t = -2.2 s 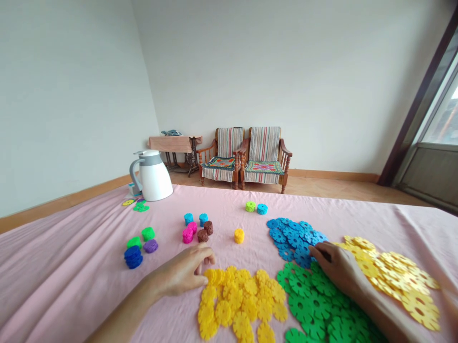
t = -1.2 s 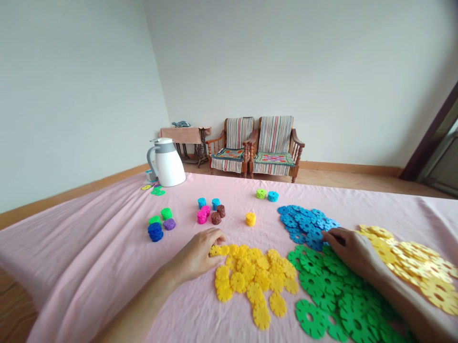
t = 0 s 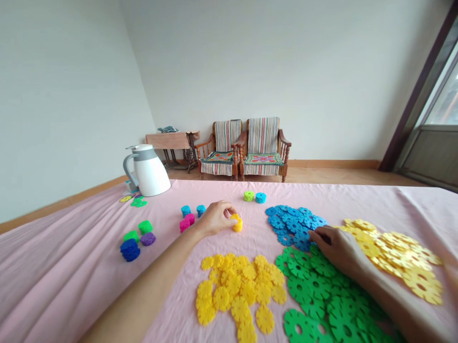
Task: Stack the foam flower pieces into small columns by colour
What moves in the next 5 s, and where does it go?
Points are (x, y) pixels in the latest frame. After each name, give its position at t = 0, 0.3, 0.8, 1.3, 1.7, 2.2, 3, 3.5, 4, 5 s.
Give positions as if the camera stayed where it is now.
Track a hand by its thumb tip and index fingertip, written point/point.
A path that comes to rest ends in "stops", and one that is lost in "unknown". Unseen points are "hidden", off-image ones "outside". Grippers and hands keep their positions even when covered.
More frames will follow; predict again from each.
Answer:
yellow flower piece: (208, 263) (208, 263) (208, 263) (208, 263) (208, 263) (208, 263) (208, 263) (208, 263) (208, 263) (236, 218)
left hand: (236, 222)/(237, 216) (237, 222)/(240, 217) (228, 217)/(232, 214) (227, 231)/(232, 233) (227, 230)/(234, 233) (227, 231)/(235, 234) (226, 230)/(233, 229) (223, 228)/(230, 228) (205, 274)/(211, 260) (235, 223)/(239, 218)
right hand: (310, 232)/(320, 248) (309, 233)/(320, 248) (311, 231)/(316, 244) (274, 225)/(272, 234) (254, 228)/(246, 231) (248, 228)/(245, 232) (250, 227)/(247, 231) (253, 226)/(250, 232) (291, 237)/(289, 241) (308, 233)/(304, 237)

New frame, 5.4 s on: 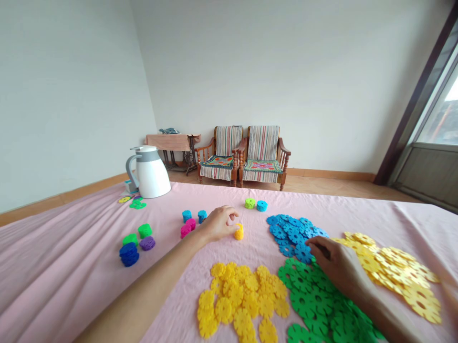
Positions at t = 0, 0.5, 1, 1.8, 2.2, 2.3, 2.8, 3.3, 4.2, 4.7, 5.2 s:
yellow flower piece: (218, 270) (218, 270) (217, 262) (219, 264) (223, 255) (227, 239) (238, 225) (238, 226) hidden hidden hidden
yellow flower piece: hidden hidden hidden hidden (218, 266) (218, 266) (218, 266) (218, 266) (239, 223) stops
left hand: (236, 228)/(238, 222) (213, 276)/(221, 266) (210, 267)/(218, 268) (218, 275)/(222, 262) (224, 262)/(225, 253) (228, 246)/(228, 239) (237, 230)/(240, 225) (216, 266)/(223, 255) (236, 229)/(241, 224) (233, 237)/(234, 232) (221, 279)/(234, 270)

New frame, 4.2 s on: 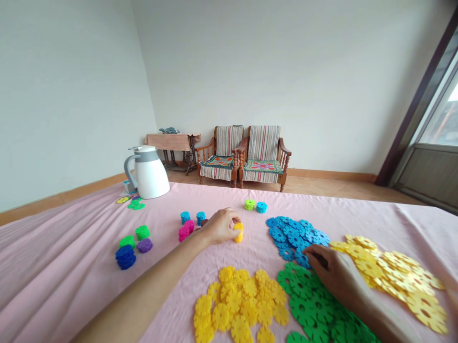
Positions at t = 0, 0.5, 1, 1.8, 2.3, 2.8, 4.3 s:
yellow flower piece: (226, 274) (226, 274) (226, 274) (237, 227) (238, 227) hidden hidden
left hand: (235, 232)/(240, 227) (232, 240)/(233, 235) (218, 284)/(232, 275) (235, 232)/(241, 227) (222, 238)/(229, 233) (224, 241)/(232, 233) (227, 243)/(234, 225)
right hand: (305, 253)/(303, 260) (306, 254)/(303, 260) (306, 254)/(303, 259) (307, 254)/(303, 260) (303, 251)/(298, 254) (264, 237)/(257, 239) (249, 240)/(251, 228)

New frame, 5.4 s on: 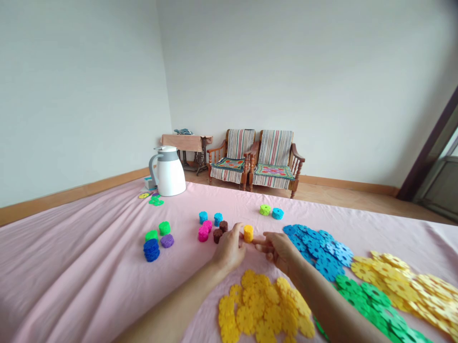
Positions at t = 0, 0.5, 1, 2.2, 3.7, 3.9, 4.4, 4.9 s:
column of yellow flower pieces: (248, 233) (241, 229) stops
yellow flower piece: hidden hidden hidden (245, 288) (249, 263) (232, 246) (235, 253) (235, 253)
left hand: (240, 245)/(245, 226) (236, 244)/(238, 222) (233, 243)/(237, 221) (247, 298)/(262, 284) (249, 272)/(251, 259) (233, 253)/(237, 245) (231, 256)/(238, 244) (240, 260)/(247, 254)
right hand: (262, 235)/(264, 234) (254, 230)/(255, 228) (256, 230)/(254, 225) (308, 258)/(301, 254) (306, 263)/(297, 259) (306, 263)/(297, 261) (305, 264)/(297, 262) (319, 252)/(313, 251)

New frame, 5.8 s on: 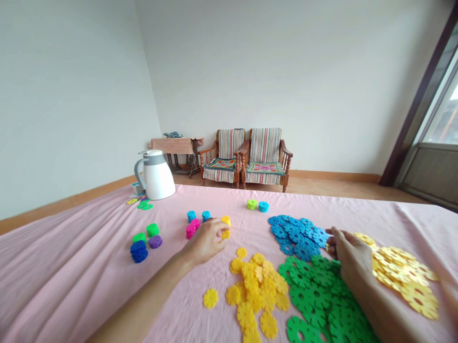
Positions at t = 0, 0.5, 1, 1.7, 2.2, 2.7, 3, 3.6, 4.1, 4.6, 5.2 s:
yellow flower piece: (225, 234) (220, 243) hidden hidden hidden hidden hidden hidden hidden hidden hidden
yellow flower piece: (236, 265) (236, 265) (236, 265) (236, 264) (225, 243) (220, 243) (220, 244) (220, 244) (220, 244) hidden hidden
yellow flower piece: (241, 252) (241, 252) (241, 252) (241, 252) (241, 252) (241, 252) (241, 252) (241, 253) (217, 236) (219, 243) hidden
left hand: (225, 241)/(232, 234) (218, 246)/(225, 244) (235, 269)/(243, 258) (236, 275)/(239, 264) (223, 251)/(228, 244) (216, 248)/(220, 243) (226, 248)/(231, 241) (240, 258)/(246, 256) (216, 242)/(221, 238) (218, 246)/(224, 241) (227, 269)/(234, 265)
right hand: (330, 228)/(326, 231) (327, 228)/(324, 233) (325, 228)/(321, 232) (324, 229)/(319, 232) (323, 229)/(318, 232) (322, 230)/(317, 233) (321, 230)/(316, 233) (319, 231)/(315, 233) stops

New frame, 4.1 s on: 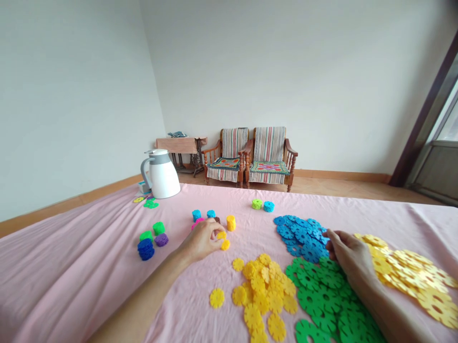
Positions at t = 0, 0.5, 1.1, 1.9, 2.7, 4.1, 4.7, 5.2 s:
yellow flower piece: (238, 265) (238, 265) (238, 263) (224, 242) (223, 241) (223, 241) (223, 241) hidden
yellow flower piece: hidden hidden hidden (248, 271) (247, 268) (249, 268) (245, 271) (238, 274)
left hand: (221, 241)/(225, 237) (223, 245)/(229, 240) (233, 268)/(239, 265) (221, 246)/(225, 240) (243, 276)/(250, 267) (246, 280)/(250, 267) (244, 284)/(247, 269) (231, 257)/(238, 259)

